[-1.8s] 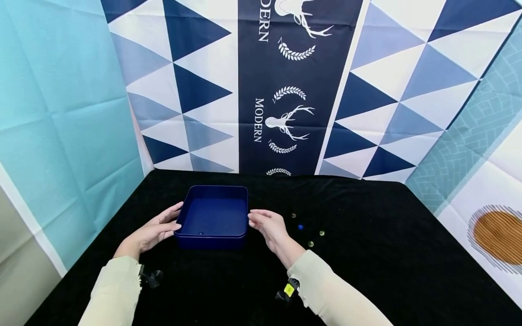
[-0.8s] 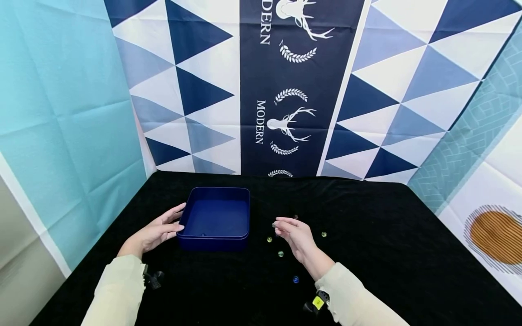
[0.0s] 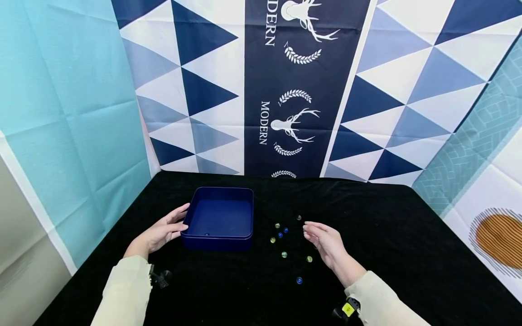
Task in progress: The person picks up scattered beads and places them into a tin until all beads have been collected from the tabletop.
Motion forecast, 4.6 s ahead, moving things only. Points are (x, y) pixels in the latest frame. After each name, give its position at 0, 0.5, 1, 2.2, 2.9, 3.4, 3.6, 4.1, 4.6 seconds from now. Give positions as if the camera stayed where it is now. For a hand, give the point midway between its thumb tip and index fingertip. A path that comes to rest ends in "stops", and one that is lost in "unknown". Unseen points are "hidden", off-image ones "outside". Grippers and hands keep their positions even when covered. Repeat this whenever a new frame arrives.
right hand: (314, 226) (327, 228) (340, 231) (335, 236) (334, 229) (330, 224) (329, 223) (318, 217) (305, 211)

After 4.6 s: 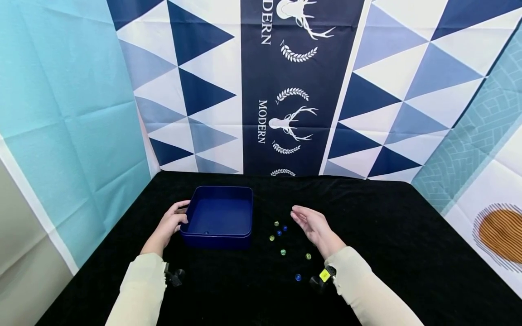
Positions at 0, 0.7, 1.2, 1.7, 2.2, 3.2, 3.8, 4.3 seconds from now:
yellow-green glass marble: hidden hidden hidden hidden hidden (224, 213) (202, 221) (202, 221)
right hand: (304, 208) (287, 202) (274, 201) (260, 201) (246, 203) (236, 201) (246, 206) (260, 215)

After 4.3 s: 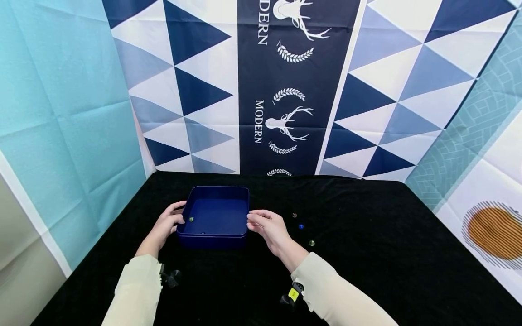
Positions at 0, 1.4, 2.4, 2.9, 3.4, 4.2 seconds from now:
right hand: (258, 215) (308, 228) (322, 240) (320, 244) (321, 237) (306, 225)

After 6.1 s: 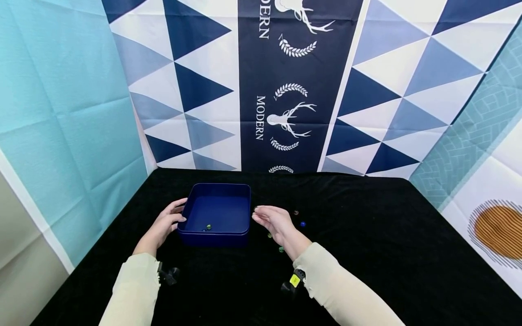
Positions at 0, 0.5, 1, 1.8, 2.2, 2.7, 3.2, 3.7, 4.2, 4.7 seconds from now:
right hand: (266, 209) (256, 207) (248, 205) (237, 201) (236, 200) (236, 200) (246, 206) (259, 212) (277, 219) (296, 219)

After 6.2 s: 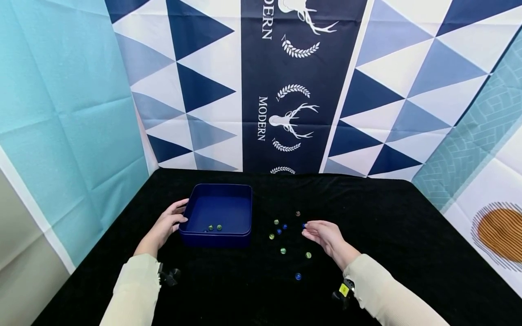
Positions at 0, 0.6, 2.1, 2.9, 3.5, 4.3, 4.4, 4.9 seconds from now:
right hand: (315, 225) (314, 225) (306, 214) (286, 208) (270, 201) (249, 196) (247, 196) (237, 195)

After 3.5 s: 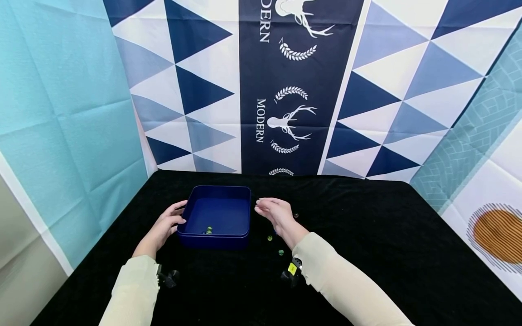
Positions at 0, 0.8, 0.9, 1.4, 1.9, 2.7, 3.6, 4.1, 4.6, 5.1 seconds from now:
right hand: (268, 202) (247, 197) (244, 197) (235, 196) (239, 198) (259, 212) (305, 231) (316, 248) (319, 252) (314, 256)

